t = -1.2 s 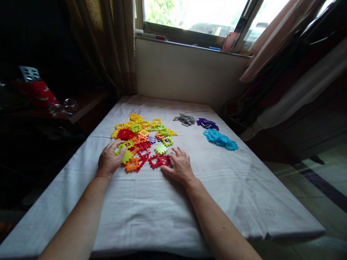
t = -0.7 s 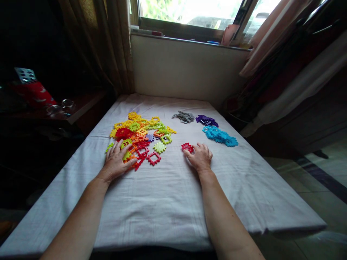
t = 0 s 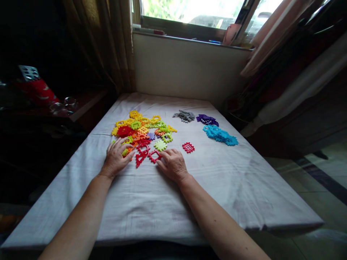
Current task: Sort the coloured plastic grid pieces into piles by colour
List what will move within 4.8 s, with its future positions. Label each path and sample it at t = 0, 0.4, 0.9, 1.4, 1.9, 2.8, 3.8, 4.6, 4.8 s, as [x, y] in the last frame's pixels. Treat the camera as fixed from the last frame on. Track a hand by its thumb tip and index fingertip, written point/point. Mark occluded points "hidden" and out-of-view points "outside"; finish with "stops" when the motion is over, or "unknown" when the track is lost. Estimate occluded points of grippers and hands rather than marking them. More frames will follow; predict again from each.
red square frame piece: [155, 157] [154, 156] [188, 146] [189, 147] [195, 147] [195, 147] hidden hidden hidden
red triangular grid piece: [140, 159] [141, 156] [141, 155] [142, 155] [148, 156] [195, 144] [195, 144] hidden hidden
red open grid piece: [144, 150] [144, 150] [144, 150] [144, 150] [144, 150] [144, 150] [153, 154] [193, 146] [192, 146]
left hand: [133, 152]/[132, 148] [143, 163]/[141, 152] [142, 161]/[140, 155] [143, 159]/[142, 154] [148, 159]/[151, 152] [140, 154]/[141, 151] [150, 161]/[152, 159] [148, 158]/[151, 155] [138, 152]/[141, 150]
right hand: [156, 161]/[157, 154] [153, 162]/[156, 156] [186, 146]/[190, 143] [188, 149]/[190, 146] [168, 151]/[167, 151] [205, 146]/[203, 147] [169, 153]/[168, 153] [198, 145]/[199, 145] [187, 149]/[191, 140]

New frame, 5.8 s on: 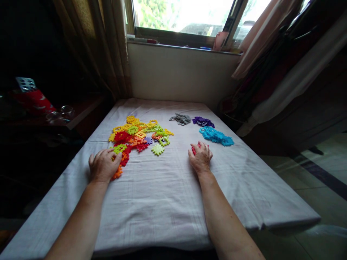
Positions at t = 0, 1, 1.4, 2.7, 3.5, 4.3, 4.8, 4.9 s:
red square grid piece: [124, 159] [122, 158] [129, 154] [195, 147] [197, 147] hidden hidden hidden
red solid square piece: [127, 150] [127, 150] [127, 150] [127, 150] [129, 152] [174, 143] [202, 146] [201, 145]
orange square grid piece: [117, 172] hidden hidden hidden hidden hidden [119, 159] [119, 157]
left hand: [119, 153]/[117, 160] [129, 160]/[119, 156] [131, 158]/[128, 147] [126, 156]/[123, 152] [129, 156]/[129, 158] [137, 162]/[132, 149] [124, 155]/[120, 149] [125, 153]/[123, 147]
right hand: [191, 150]/[190, 145] [187, 151]/[186, 146] [183, 149]/[181, 147] [200, 143]/[200, 143] [170, 155]/[166, 155] [178, 147]/[176, 145] [206, 146]/[204, 142] [205, 146]/[204, 141]

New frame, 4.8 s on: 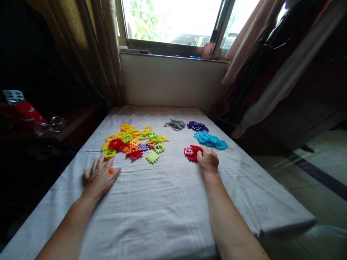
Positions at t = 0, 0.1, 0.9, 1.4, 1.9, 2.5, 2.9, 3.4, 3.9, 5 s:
red toothed grid piece: [135, 155] [135, 155] [152, 161] [153, 164] [188, 149] [189, 151] [191, 149] hidden hidden hidden
small red grid piece: hidden hidden hidden hidden hidden [137, 154] [136, 157] [135, 161] [134, 162] [187, 147]
left hand: [117, 166]/[113, 160] [117, 164]/[116, 158] [148, 168]/[151, 164] [148, 168]/[151, 164] [141, 164]/[143, 156] [132, 162]/[133, 156] [135, 163]/[136, 159] [136, 164]/[137, 161] [137, 165]/[132, 159] [138, 165]/[139, 158]
right hand: [200, 151]/[198, 148] [199, 151]/[198, 147] [162, 165]/[160, 157] [159, 165]/[157, 163] [192, 147]/[193, 147] [185, 151]/[186, 149] [185, 154]/[183, 153] [175, 157]/[172, 156] [163, 163]/[159, 162] [189, 150]/[191, 149]

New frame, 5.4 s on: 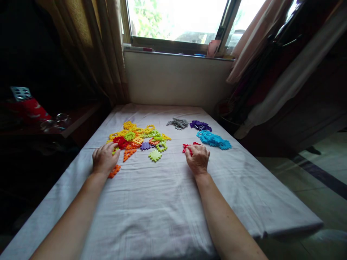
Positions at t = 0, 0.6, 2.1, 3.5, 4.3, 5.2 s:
red plastic tile: [121, 142] [121, 143] [124, 142] [195, 149] hidden hidden
red plastic grid piece: hidden hidden hidden [127, 142] [126, 145] [193, 149]
left hand: [118, 150]/[117, 145] [116, 146]/[114, 148] [128, 143]/[124, 141] [176, 147]/[177, 143] [130, 146]/[129, 146] [192, 152]/[193, 150]
right hand: [188, 149]/[186, 149] [189, 150]/[186, 150] [207, 145]/[204, 145] [209, 144]/[206, 144] [207, 144]/[204, 145] [213, 144]/[208, 143]

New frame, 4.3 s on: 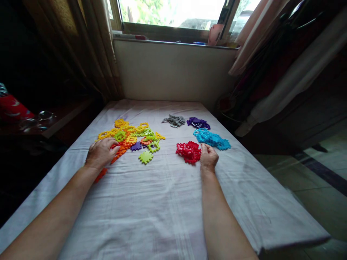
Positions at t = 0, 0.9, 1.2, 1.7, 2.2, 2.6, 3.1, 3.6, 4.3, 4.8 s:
red plastic grid piece: [114, 146] [188, 149] [187, 149] hidden hidden hidden hidden hidden hidden hidden
small red toothed piece: hidden [110, 146] [109, 146] [109, 147] [113, 147] [111, 147] [166, 144] [182, 146] hidden hidden
pile of red grid pieces: [189, 152] [189, 152] [189, 152] [189, 152] [189, 152] [189, 152] [189, 152] [187, 149] [179, 146] [168, 139]
left hand: [118, 147]/[118, 147] [186, 153]/[187, 151] [126, 147]/[127, 146] [109, 150]/[108, 151] [110, 151]/[112, 150] [108, 150]/[110, 151] [163, 149]/[162, 149] [180, 143]/[178, 142] [157, 138]/[153, 138] [148, 136]/[147, 130]
right hand: [203, 145]/[200, 145] [210, 144]/[204, 143] [207, 145]/[202, 144] [205, 146]/[201, 145] [205, 145]/[200, 145] [205, 145]/[200, 145] [204, 145]/[199, 145] [190, 144]/[195, 140] [175, 148]/[183, 140] [165, 142]/[171, 133]

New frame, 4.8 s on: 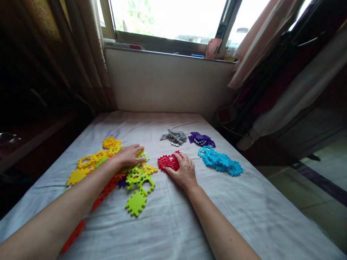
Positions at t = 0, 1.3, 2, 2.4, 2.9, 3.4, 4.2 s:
pile of red grid pieces: [169, 162] [144, 140] stops
pile of yellow, green and orange pieces: [118, 170] [119, 176] [113, 179] [113, 183] stops
lime solid square piece: [45, 236] [45, 236] [57, 243] [76, 251] stops
orange square grid piece: [73, 235] [73, 235] [77, 228] [84, 227] stops
lime square frame piece: [146, 185] [146, 185] [151, 192] [151, 196] [156, 193] [181, 184] [184, 183]
lime triangular grid piece: hidden hidden hidden hidden hidden [154, 187] [180, 177]
left hand: [145, 159]/[144, 149] [118, 154]/[119, 148] [91, 185]/[91, 176] [65, 193]/[82, 183] [49, 197]/[71, 191] [46, 198]/[69, 193] [49, 198]/[71, 194]
right hand: [166, 167]/[173, 155] [152, 154]/[151, 151] [153, 190]/[152, 179] [159, 193]/[155, 186] [158, 201]/[156, 199] [180, 186]/[180, 184] [180, 184]/[182, 181]

